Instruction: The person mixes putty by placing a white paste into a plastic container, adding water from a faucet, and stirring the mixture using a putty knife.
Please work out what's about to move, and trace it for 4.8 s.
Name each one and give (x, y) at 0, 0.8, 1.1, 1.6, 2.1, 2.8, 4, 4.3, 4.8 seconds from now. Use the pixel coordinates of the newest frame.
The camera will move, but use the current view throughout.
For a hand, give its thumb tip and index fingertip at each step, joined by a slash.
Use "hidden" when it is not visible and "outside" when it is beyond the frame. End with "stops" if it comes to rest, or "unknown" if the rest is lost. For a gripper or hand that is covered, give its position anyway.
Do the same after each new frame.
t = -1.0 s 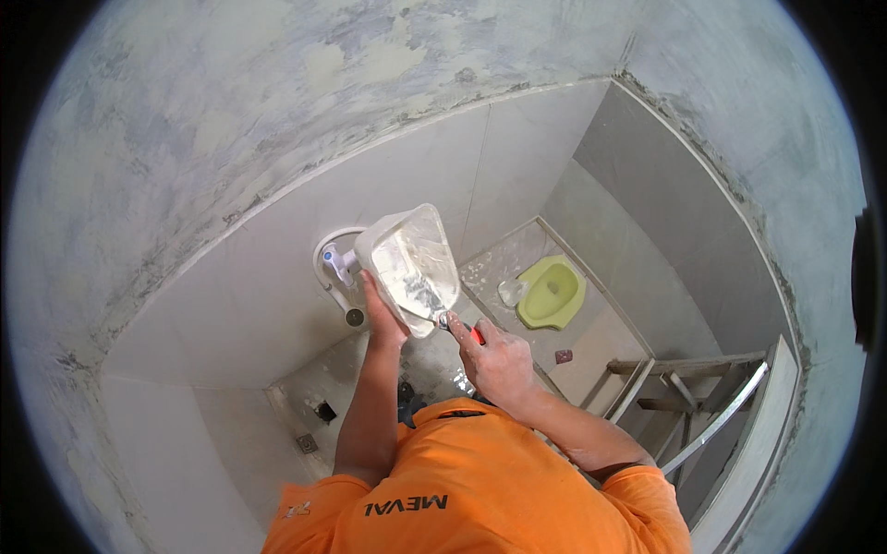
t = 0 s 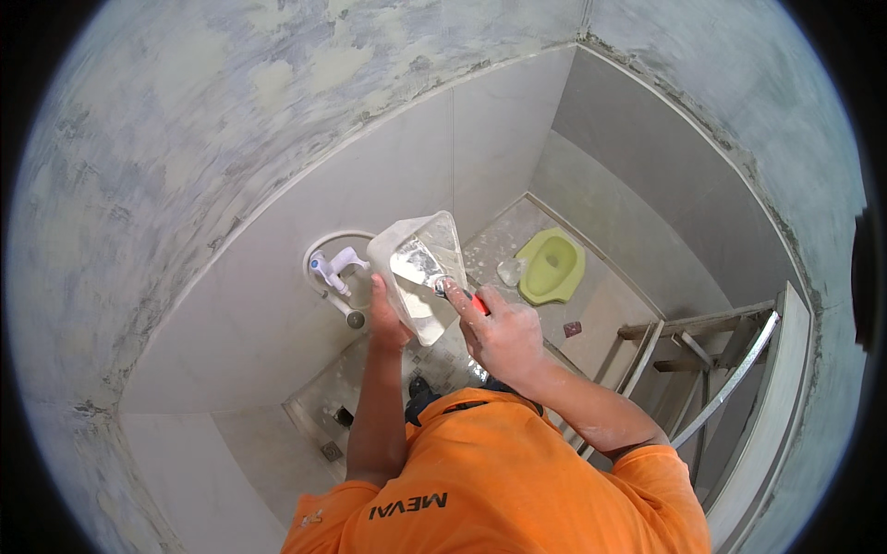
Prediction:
translucent plastic putty container: (419, 274) (402, 262) (409, 252) (417, 245) (422, 257) (435, 258) (401, 213) (374, 222) (404, 214)
putty knife with black and red handle: (439, 284) (464, 282) (455, 295) (444, 304) (474, 267) (475, 280) (515, 275) (504, 262) (469, 283)
left hand: (368, 272)/(404, 253) (356, 271)/(385, 246) (376, 252)/(393, 237) (377, 246)/(404, 232) (376, 261)/(407, 239) (389, 266)/(423, 247) (357, 235)/(376, 206) (347, 250)/(360, 215) (365, 238)/(391, 207)
right hand: (471, 320)/(449, 288) (487, 301)/(489, 282) (471, 304)/(472, 304) (463, 311)/(457, 328) (492, 288)/(485, 292) (500, 309)/(496, 281) (530, 302)/(534, 281) (520, 282)/(508, 291) (488, 297)/(479, 317)

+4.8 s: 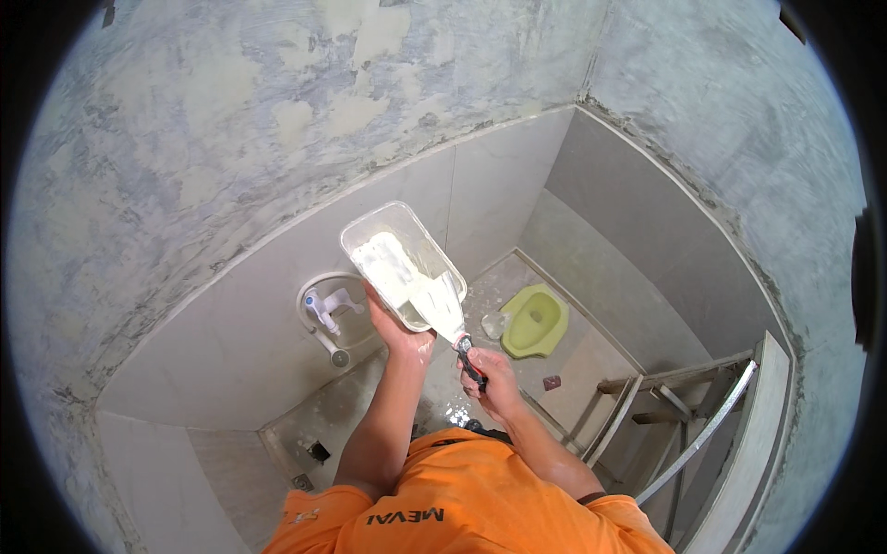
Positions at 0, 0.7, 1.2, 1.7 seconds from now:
translucent plastic putty container: (401, 265) (399, 263) (382, 232) (453, 297)
putty knife with black and red handle: (456, 334) (453, 308) (468, 337) (524, 364)
left hand: (363, 283)/(390, 256) (361, 286)/(383, 256) (347, 258)/(368, 230) (412, 285)/(431, 276)
right hand: (473, 349)/(462, 366) (460, 336)/(465, 321) (478, 359)/(480, 344) (542, 382)/(543, 364)

